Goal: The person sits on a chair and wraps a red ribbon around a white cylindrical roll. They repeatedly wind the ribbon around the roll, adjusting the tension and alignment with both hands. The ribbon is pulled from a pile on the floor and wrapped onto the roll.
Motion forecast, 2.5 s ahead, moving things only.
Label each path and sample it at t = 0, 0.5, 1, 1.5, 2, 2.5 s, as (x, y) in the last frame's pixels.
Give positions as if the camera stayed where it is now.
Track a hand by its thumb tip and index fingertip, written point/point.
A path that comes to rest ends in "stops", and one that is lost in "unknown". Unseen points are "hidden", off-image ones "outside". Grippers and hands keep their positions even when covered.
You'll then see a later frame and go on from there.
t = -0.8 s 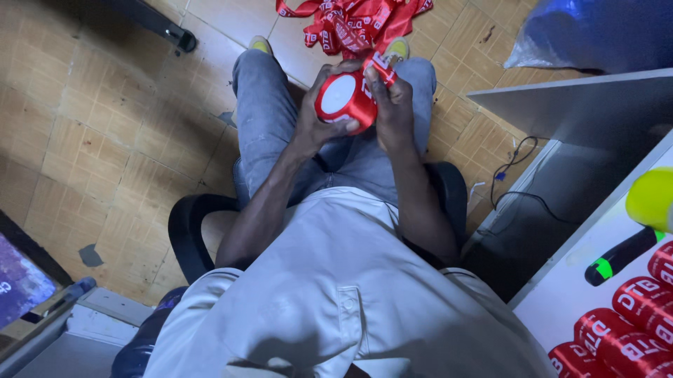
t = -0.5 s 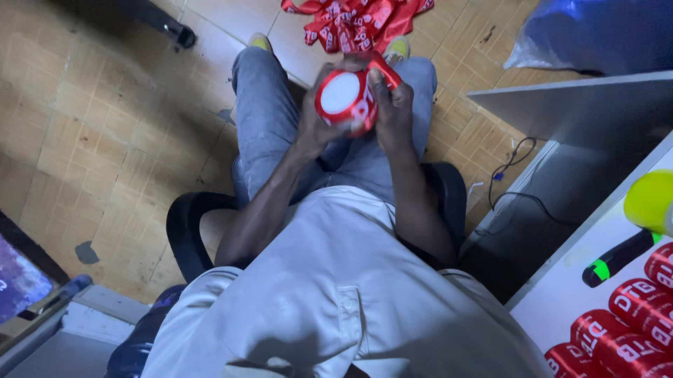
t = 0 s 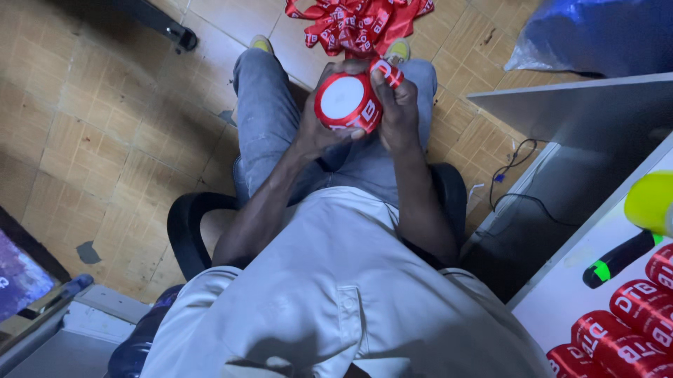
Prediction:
white roll wrapped in red ribbon: (348, 103) (349, 99) (356, 89) (358, 85) (353, 93) (352, 97)
left hand: (362, 134)/(356, 71) (361, 126)/(349, 70) (370, 115)/(347, 62) (370, 105)/(351, 73) (376, 118)/(351, 71) (370, 127)/(353, 72)
right hand: (376, 73)/(364, 76) (376, 70)/(361, 70) (390, 69)/(379, 64) (401, 76)/(388, 101) (391, 85)/(380, 97) (386, 71)/(364, 65)

